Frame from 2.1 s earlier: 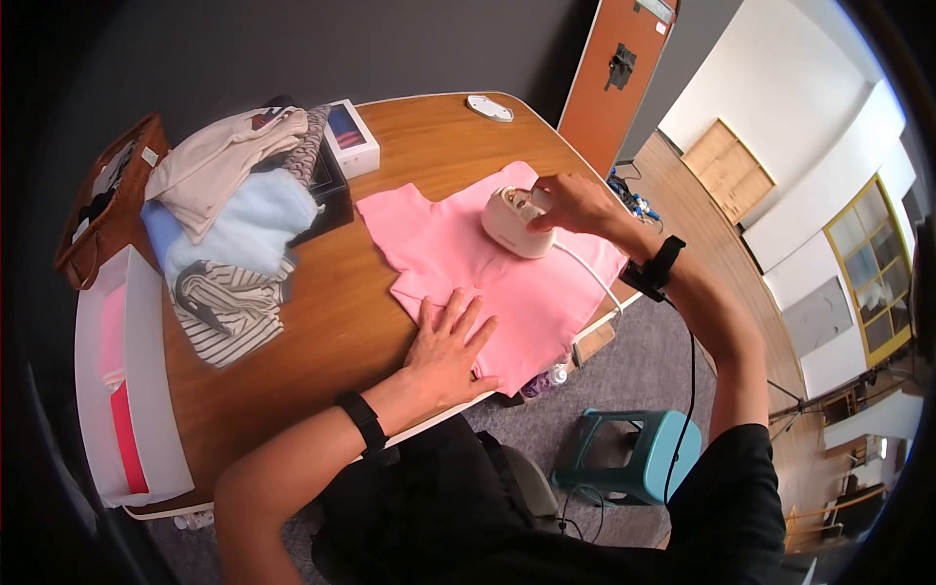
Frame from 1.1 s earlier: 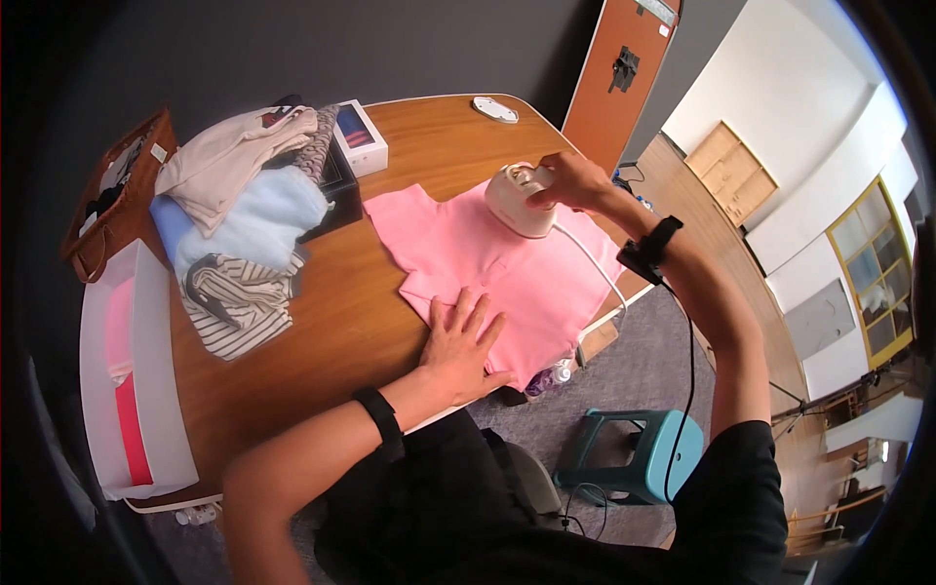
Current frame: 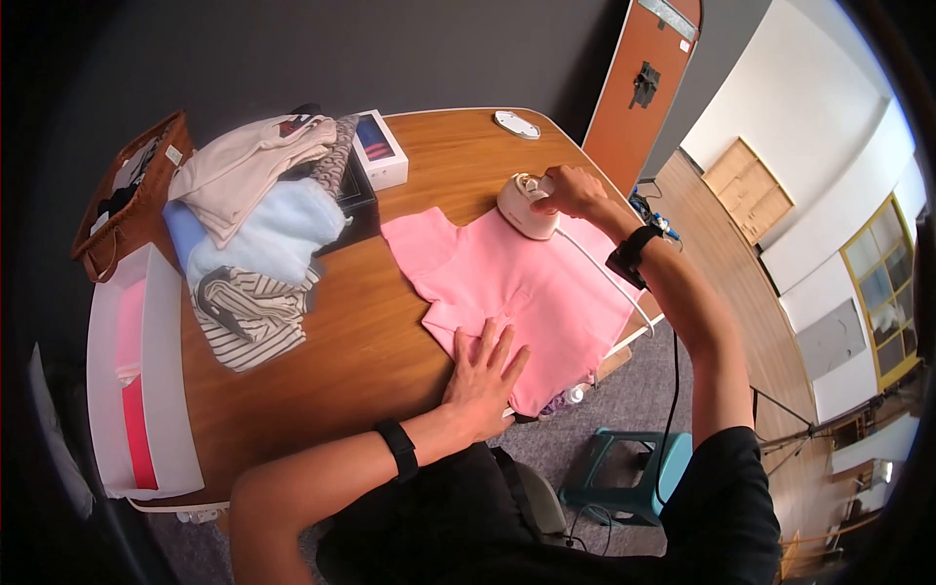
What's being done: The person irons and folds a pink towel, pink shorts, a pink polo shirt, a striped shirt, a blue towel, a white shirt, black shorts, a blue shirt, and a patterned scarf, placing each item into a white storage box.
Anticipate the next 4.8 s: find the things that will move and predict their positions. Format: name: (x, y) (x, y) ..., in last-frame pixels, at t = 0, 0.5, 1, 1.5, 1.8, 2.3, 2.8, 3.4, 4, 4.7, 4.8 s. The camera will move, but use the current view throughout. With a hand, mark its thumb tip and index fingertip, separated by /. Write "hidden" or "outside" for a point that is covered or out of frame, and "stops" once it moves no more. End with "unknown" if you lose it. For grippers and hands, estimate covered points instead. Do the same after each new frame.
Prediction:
pink polo shirt: (521, 290) (521, 284) (523, 286) (525, 284) (526, 283) (527, 282) (531, 282) (537, 281) (545, 280) (557, 256) (556, 255)
small cream iron: (526, 208) (567, 186) (533, 199) (519, 202) (554, 187) (586, 186) (607, 220) (633, 261) (648, 261) (659, 253) (658, 249)
right hand: (537, 209)/(548, 191) (570, 188)/(584, 174) (545, 203)/(554, 180) (526, 204)/(540, 191) (557, 190)/(571, 176) (595, 193)/(606, 175) (617, 221)/(627, 207) (644, 266)/(654, 250) (663, 270)/(672, 249) (669, 258)/(677, 241) (668, 257)/(676, 237)

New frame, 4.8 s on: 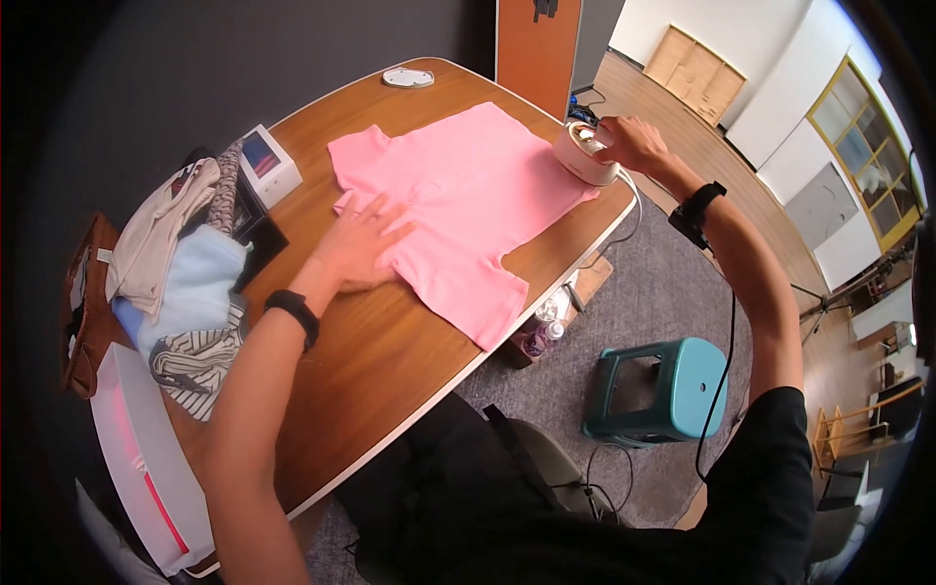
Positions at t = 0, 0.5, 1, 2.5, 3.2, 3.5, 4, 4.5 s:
pink polo shirt: (462, 197) (440, 202) (437, 211) hidden hidden (435, 204) (439, 212) (443, 221)
small cream iron: (585, 154) (498, 218) (549, 206) (466, 302) (513, 320) (471, 260) (494, 297) (532, 278)
left hand: (396, 275)/(414, 221) (490, 358)/(489, 310) (476, 363)/(475, 341) unknown
right hand: (599, 159)/(603, 134) (521, 220)/(516, 188) (570, 208)/(571, 177) (502, 315)/(495, 278) (540, 329)/(544, 289) (490, 273)/(498, 237) (517, 311)/(524, 276) (554, 290)/(561, 258)

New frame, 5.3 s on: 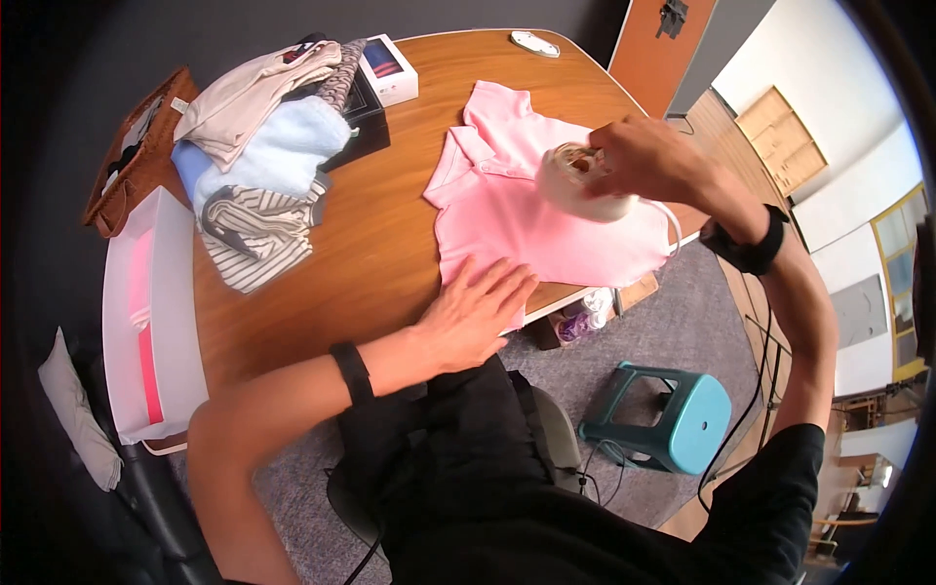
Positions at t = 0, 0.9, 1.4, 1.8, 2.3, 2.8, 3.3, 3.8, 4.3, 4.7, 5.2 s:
pink polo shirt: (534, 212) (538, 208) (514, 224) (500, 224) (502, 222) (503, 223) (495, 218) (501, 220) (507, 223) (507, 222) (521, 231)
small cream iron: (582, 181) (637, 182) (580, 167) (532, 169) (586, 169) (625, 139) (553, 128) (582, 117) (565, 125) (604, 123) (617, 115)
left hand: (498, 346)/(531, 280) (474, 364)/(486, 288) (537, 321)/(532, 262) (553, 305)/(537, 237) (551, 309)/(539, 241) (515, 311)/(518, 246) (578, 252)/(562, 198) unknown
right hand: (592, 195)/(603, 163) (639, 180)/(659, 176) (580, 169)/(600, 153) (532, 169)/(545, 145) (587, 163)/(607, 162) (627, 133)/(637, 118) (552, 124)/(572, 117) (579, 113)/(598, 104) (562, 124)/(580, 112) (597, 117)/(618, 112) (616, 113)/(633, 106)

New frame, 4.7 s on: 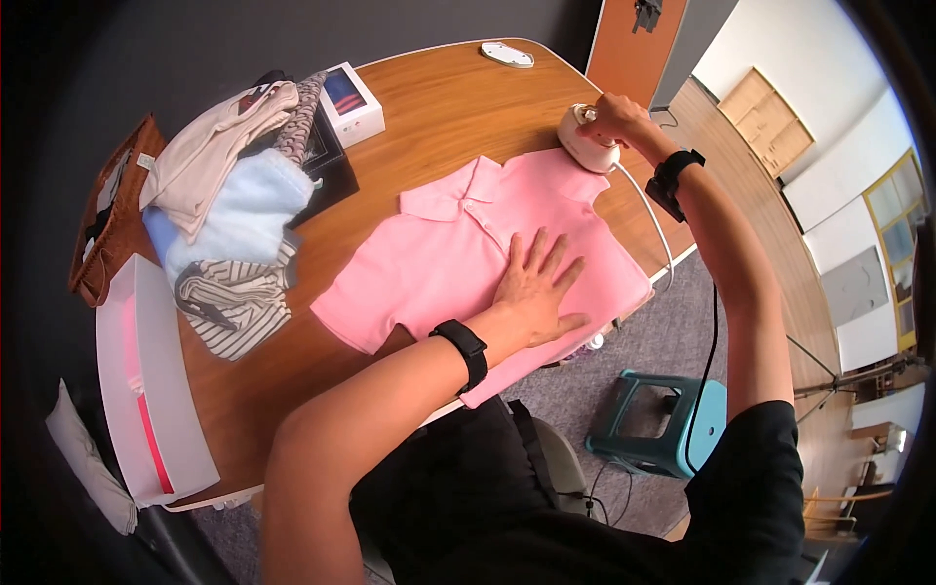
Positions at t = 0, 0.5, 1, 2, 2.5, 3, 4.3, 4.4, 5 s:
pink polo shirt: (490, 263) (506, 272) (501, 269) (495, 268) (489, 278) (508, 266) (504, 274) (511, 292) (491, 253)
small cream iron: (586, 139) (600, 130) (532, 176) (519, 192) (456, 229) (619, 181) (661, 181) stops
left hand: (585, 319)/(579, 257) (541, 262)/(545, 209) (479, 217)/(463, 171) (461, 306)/(448, 244) (500, 374)/(492, 306) (486, 378)/(484, 310) (507, 429)/(520, 402) (503, 448)/(518, 423) (389, 246)/(396, 247)
right hand: (579, 133)/(601, 124) (600, 129)/(617, 118) (531, 176)/(550, 160) (523, 197)/(538, 171) (460, 236)/(476, 200) (618, 179)/(642, 171) (643, 318)/(631, 308) (663, 312)/(650, 302) (606, 133)/(579, 149)

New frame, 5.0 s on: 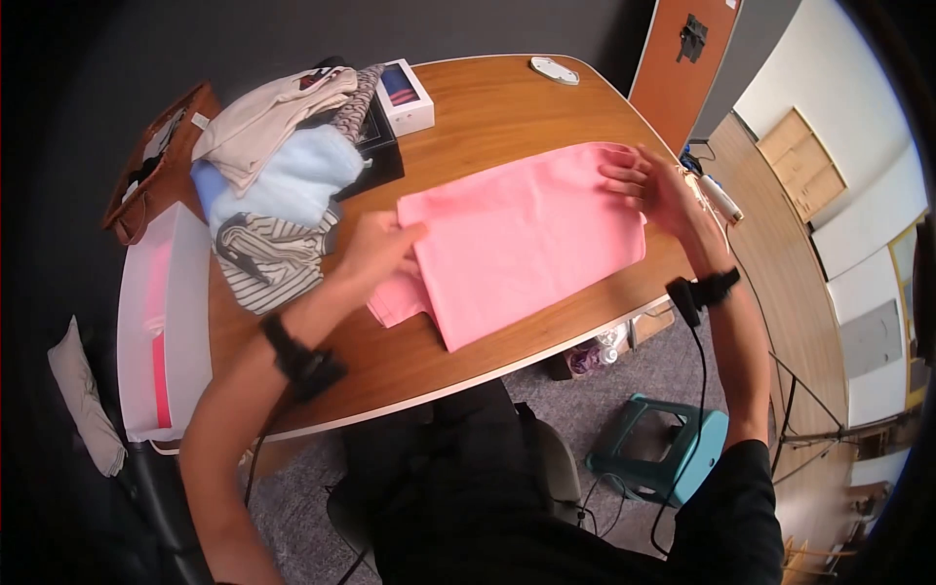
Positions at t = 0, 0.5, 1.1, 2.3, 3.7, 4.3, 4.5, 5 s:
pink polo shirt: (519, 246) (512, 248) (497, 248) (508, 251) (513, 274) (537, 301) (546, 304) (554, 316)
left hand: (426, 225)/(432, 229) (438, 223)/(424, 226) (404, 230)/(401, 235) (413, 264)/(390, 223) (485, 391)/(477, 375) (435, 405)/(485, 343) (452, 402)/(507, 343) (476, 389)/(488, 382)
right hand: (636, 149)/(610, 162) (586, 182)/(593, 181) (569, 171)/(583, 158) (615, 232)/(621, 216) (489, 393)/(482, 333) (552, 414)/(530, 393) (565, 421)/(543, 403) (597, 429)/(582, 412)

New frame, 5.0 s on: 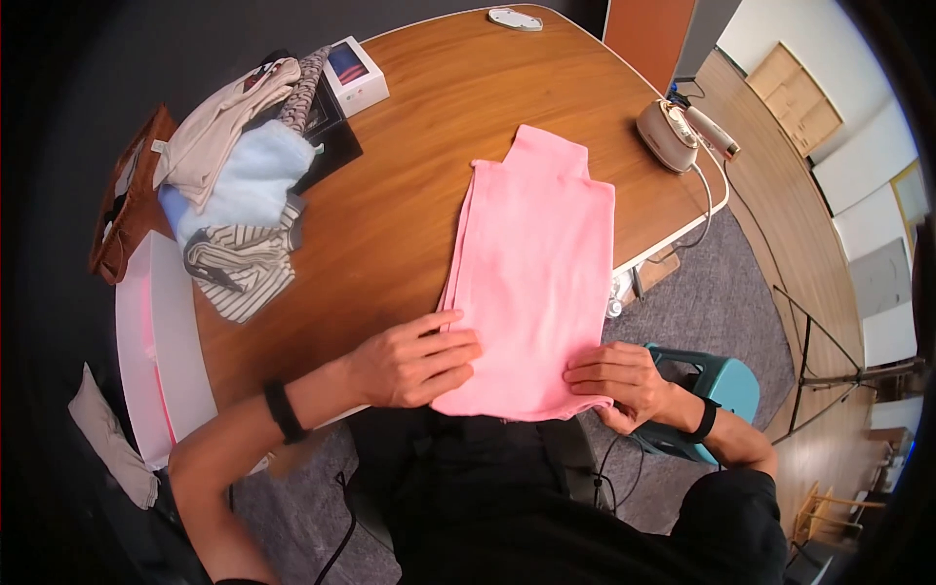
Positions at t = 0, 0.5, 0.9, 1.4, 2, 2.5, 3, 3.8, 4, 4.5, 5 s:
pink polo shirt: (532, 281) (531, 217) (537, 229) (534, 232) (534, 235) (535, 227) (511, 233) (513, 193) (513, 193) (508, 198) (509, 209)
small cream iron: (667, 135) (667, 135) (667, 135) (667, 135) (667, 135) (667, 135) (667, 135) (667, 135) (667, 135) (667, 139) (547, 147)
left hand: (455, 371)/(467, 362) (485, 198)/(492, 199) (484, 240)/(484, 207) (464, 267)/(473, 220) (465, 253)/(452, 208) (532, 313)/(525, 227) (499, 311)/(517, 281) (533, 275)/(490, 191) (533, 273)/(494, 188) (505, 322)/(506, 259) (540, 343)/(543, 255)
right hand: (596, 401)/(577, 384) (596, 205)/(590, 219) (606, 237)/(607, 229) (615, 253)/(616, 200) (612, 256)/(616, 227) (533, 286)/(558, 230) (532, 269)/(521, 221) (500, 194)/(500, 149) (517, 193)/(509, 148) (671, 133)/(689, 120) (557, 154)/(574, 122)

